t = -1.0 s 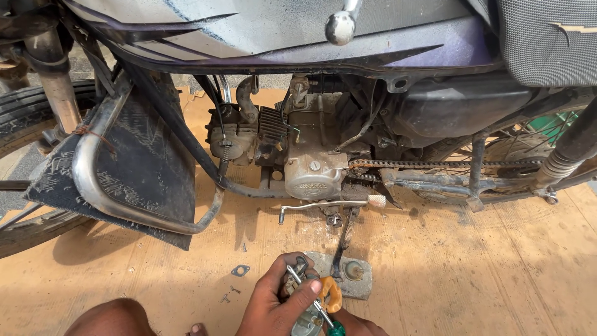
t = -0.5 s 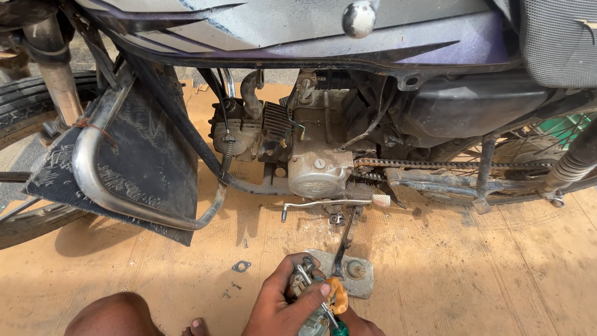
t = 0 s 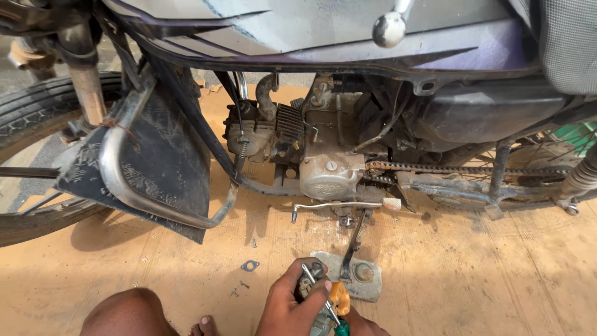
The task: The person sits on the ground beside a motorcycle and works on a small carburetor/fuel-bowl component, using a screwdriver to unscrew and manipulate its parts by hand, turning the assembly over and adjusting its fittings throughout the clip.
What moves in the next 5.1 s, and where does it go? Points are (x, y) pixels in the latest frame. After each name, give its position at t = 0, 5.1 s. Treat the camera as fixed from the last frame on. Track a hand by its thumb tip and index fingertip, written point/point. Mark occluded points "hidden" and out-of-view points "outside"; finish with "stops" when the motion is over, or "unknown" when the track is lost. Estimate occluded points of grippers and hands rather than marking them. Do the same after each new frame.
small metal carburetor with orange float: (317, 301) (294, 295)
left hand: (329, 282)/(325, 269) (286, 263)/(302, 255)

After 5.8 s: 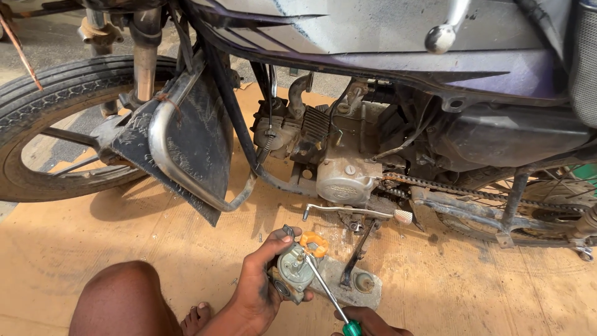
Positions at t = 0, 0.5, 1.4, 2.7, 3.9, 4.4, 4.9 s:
small metal carburetor with orange float: (294, 268) (293, 265) (293, 265) (313, 302) (315, 296) (313, 290) (313, 295)
green-handled screwdriver: (338, 307) (336, 307) (343, 302) (375, 277) (371, 292) stops
left hand: (283, 237)/(300, 234) (281, 234)/(296, 230) (280, 232)/(294, 230) (310, 263)/(327, 263) (316, 284)/(325, 262) (312, 287)/(319, 257) (309, 294)/(320, 257)
right hand: (341, 331)/(339, 310) (331, 327)/(342, 308) (332, 323)/(345, 303) (366, 304)/(364, 286) (366, 334)/(366, 316) unknown

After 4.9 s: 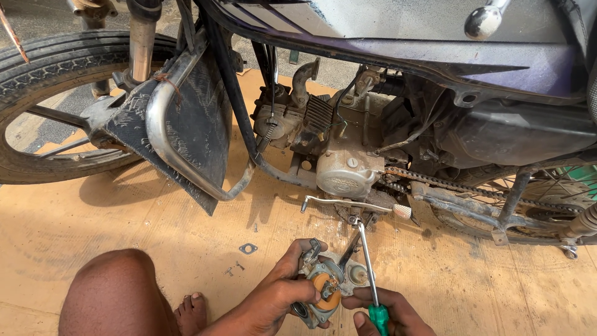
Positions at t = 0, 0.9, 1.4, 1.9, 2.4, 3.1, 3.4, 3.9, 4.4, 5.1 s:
small metal carburetor with orange float: (317, 288) (321, 289) (324, 288) (325, 289) (326, 293) (330, 302) (329, 301) (334, 299) (321, 281) (287, 244)
green-handled screwdriver: (373, 287) (368, 283) (368, 285) (368, 286) (369, 286) (363, 290) (362, 290) (367, 289) (368, 276) (322, 303)
left hand: (314, 288)/(324, 251) (310, 286)/(326, 247) (313, 287)/(328, 246) (311, 285)/(329, 245) (308, 296)/(331, 248) (309, 318)/(345, 266) (312, 315)/(346, 265) (325, 325)/(348, 264) (321, 300)/(325, 245) (286, 234)/(284, 216)
right hand: (362, 325)/(365, 306) (359, 310)/(358, 290) (357, 310)/(358, 288) (356, 310)/(357, 291) (356, 310)/(358, 292) (350, 312)/(353, 300) (351, 316)/(354, 300) (337, 326)/(355, 298) (339, 297)/(352, 282) (310, 313)/(316, 308)

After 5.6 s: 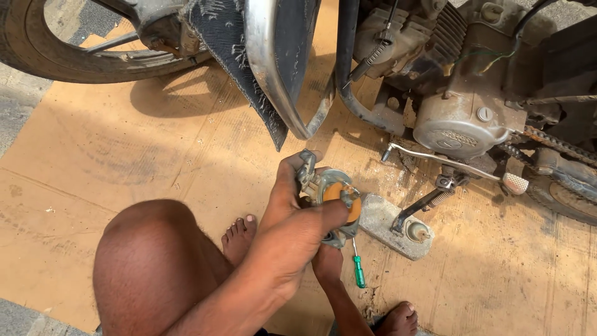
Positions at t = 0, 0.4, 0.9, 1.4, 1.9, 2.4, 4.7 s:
small metal carburetor with orange float: (332, 201) (361, 210) (401, 233) (415, 245) (409, 244) (443, 260) (293, 237)
left hand: (346, 208)/(324, 159) (365, 233)/(353, 159) (409, 280)/(408, 174) (424, 294)/(431, 184) (427, 287)/(422, 186) (452, 309)/(463, 198) (274, 234)/(277, 228)
right hand: (319, 243)/(320, 239) (360, 216)/(364, 206) (452, 284)/(478, 275) (445, 269)/(453, 253) (440, 257)/(441, 238) (480, 296)/(489, 289) (435, 189)/(434, 192)

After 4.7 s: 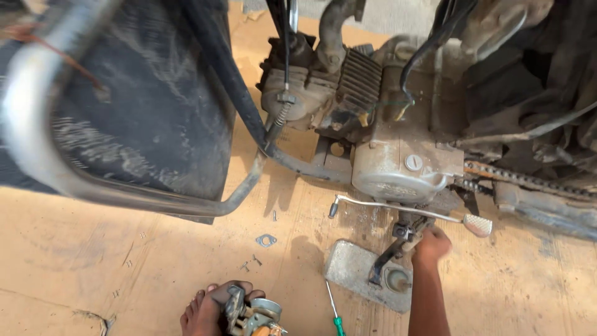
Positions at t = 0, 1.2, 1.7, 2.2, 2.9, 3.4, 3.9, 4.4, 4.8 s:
small metal carburetor with orange float: (256, 317) outside outside outside outside outside outside outside outside
left hand: (231, 318)/(236, 308) outside outside outside outside outside outside outside outside
right hand: (424, 227)/(424, 230) outside outside outside outside outside outside outside outside

